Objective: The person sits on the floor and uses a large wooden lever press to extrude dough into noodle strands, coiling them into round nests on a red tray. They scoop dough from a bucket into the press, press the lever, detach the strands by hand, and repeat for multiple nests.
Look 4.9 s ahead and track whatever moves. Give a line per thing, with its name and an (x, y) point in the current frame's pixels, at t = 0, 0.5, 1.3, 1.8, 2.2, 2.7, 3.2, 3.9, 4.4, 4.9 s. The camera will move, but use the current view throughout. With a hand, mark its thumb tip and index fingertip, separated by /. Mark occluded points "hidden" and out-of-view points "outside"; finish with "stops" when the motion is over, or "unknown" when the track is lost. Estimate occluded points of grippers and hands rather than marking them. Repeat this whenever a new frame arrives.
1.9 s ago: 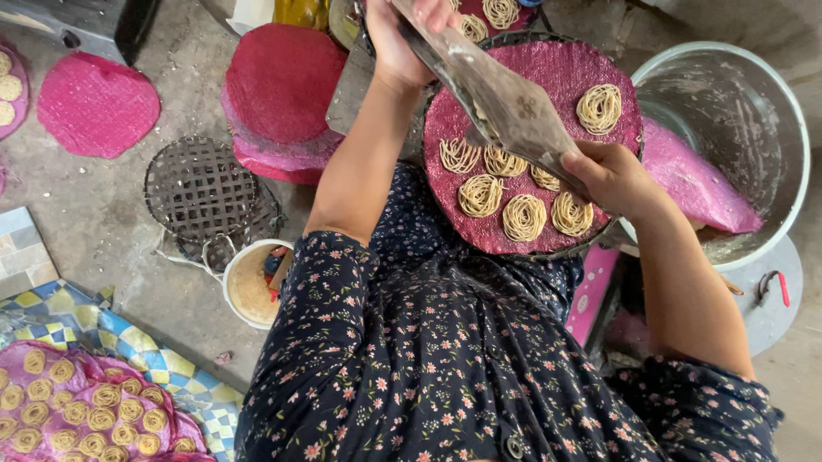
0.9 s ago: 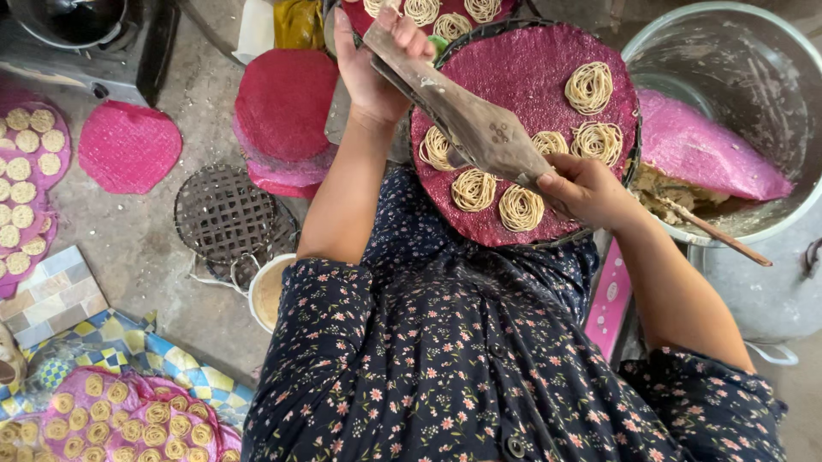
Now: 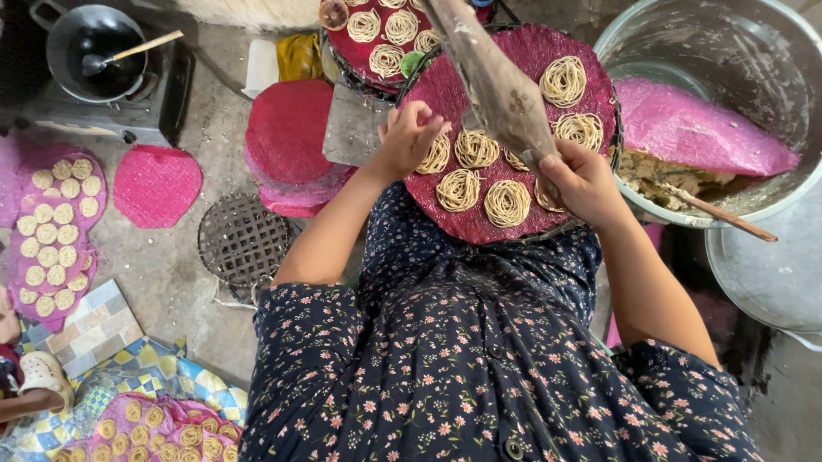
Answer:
wooden press half with plunger: (503, 96) (565, 69) outside (788, 171) (676, 203) (685, 232) (675, 231) (677, 228) (682, 230) (679, 239)
wooden press half with metal barrel: (478, 109) (532, 88) (580, 152) (588, 111) (553, 138) (642, 213) (635, 216) (634, 215) (640, 217) (637, 223)
long wooden spatula: (713, 210) (713, 210) hidden hidden (684, 208) (761, 177) (721, 167) (736, 199) (722, 170) (705, 183)
left hand: (440, 136)/(447, 126) (545, 82)/(523, 64) (571, 174)/(577, 149) (625, 127)/(653, 85) (606, 175)/(610, 137) (655, 237)/(665, 191) (644, 237)/(658, 191) (650, 235)/(662, 196) stops
right hand: (544, 159)/(533, 152) (582, 127)/(568, 138) outside outside (683, 200)/(683, 198) (763, 170)/(762, 174) (724, 166)/(742, 174) (728, 199)/(729, 207) (711, 160)/(720, 178) (702, 178)/(702, 186)

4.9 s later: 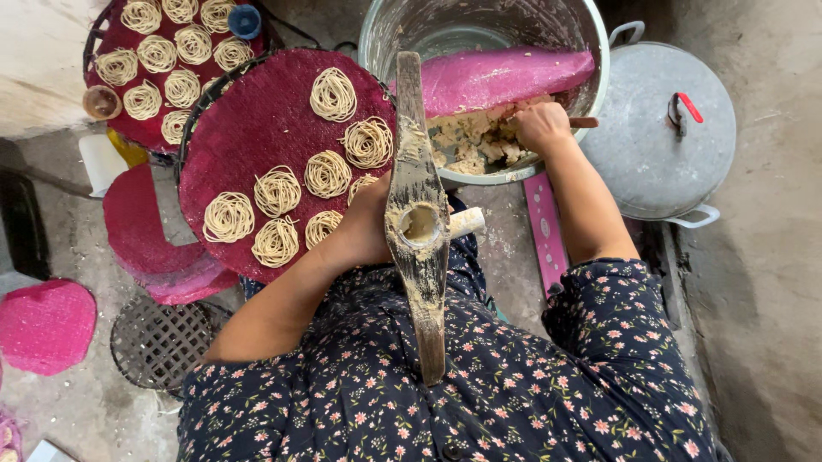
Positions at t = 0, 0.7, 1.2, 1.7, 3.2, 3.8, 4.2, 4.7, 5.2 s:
wooden press half with plunger: (460, 223) (455, 222) (453, 218) (453, 217) (452, 224) (436, 191) (458, 175) (458, 168) (455, 161)
wooden press half with metal barrel: (417, 223) (417, 224) (415, 223) (415, 223) (411, 212) (468, 115) (459, 91) (465, 83) (459, 76)
long wooden spatula: (537, 123) (564, 126) (543, 142) (542, 143) (566, 132) (642, 58) (553, 62) (647, 42) (634, 43)
lump of dough: hidden (480, 147) (468, 153) (460, 153) (455, 140) (399, 219) (278, 231) (401, 123) (400, 98)
left hand: (435, 236)/(432, 187) (431, 242)/(424, 175) (431, 240)/(426, 181) (431, 239)/(425, 178) (428, 235)/(417, 174) (456, 126)/(449, 97) (458, 109)/(451, 98) (465, 101)/(457, 78) (449, 90)/(443, 86)
right hand: (525, 124)/(530, 130) (540, 134)/(545, 136) (520, 146)/(537, 142) (512, 156)/(521, 149) (545, 139)/(549, 130) (614, 96)/(612, 69) (495, 98)/(492, 88) (580, 73)/(598, 40) (587, 69)/(606, 44)

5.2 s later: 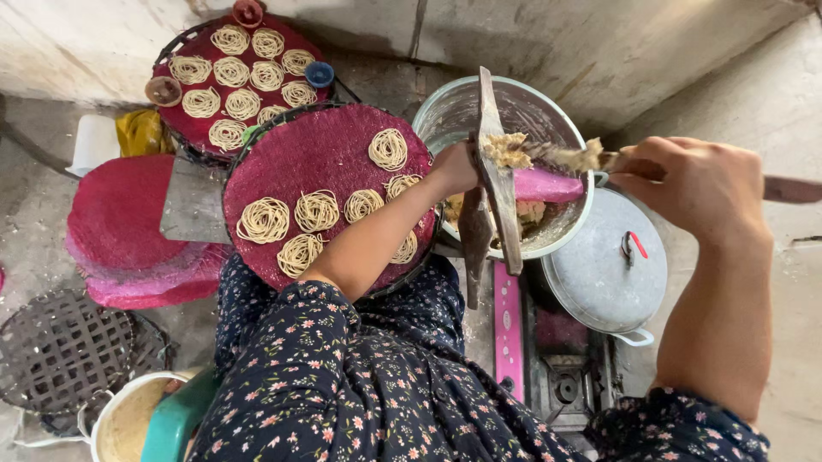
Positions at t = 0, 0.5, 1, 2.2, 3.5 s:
wooden press half with plunger: (474, 228) (475, 236) (478, 232) (477, 233) (443, 230)
wooden press half with metal barrel: (495, 164) (495, 171) (497, 166) (486, 160) (375, 129)
long wooden spatula: (649, 169) (633, 183) (593, 149) (562, 225) (529, 254)
lump of dough: (509, 151) (504, 158) (506, 154) (493, 163) hidden
left hand: (485, 172)/(479, 168) (485, 179)/(482, 168) (499, 181)/(486, 168) (486, 169)/(482, 160) (397, 136)/(414, 127)
right hand: (615, 178)/(629, 166) (607, 188)/(616, 172) (543, 166)/(543, 159) (547, 217)/(563, 209) (516, 259)/(528, 250)

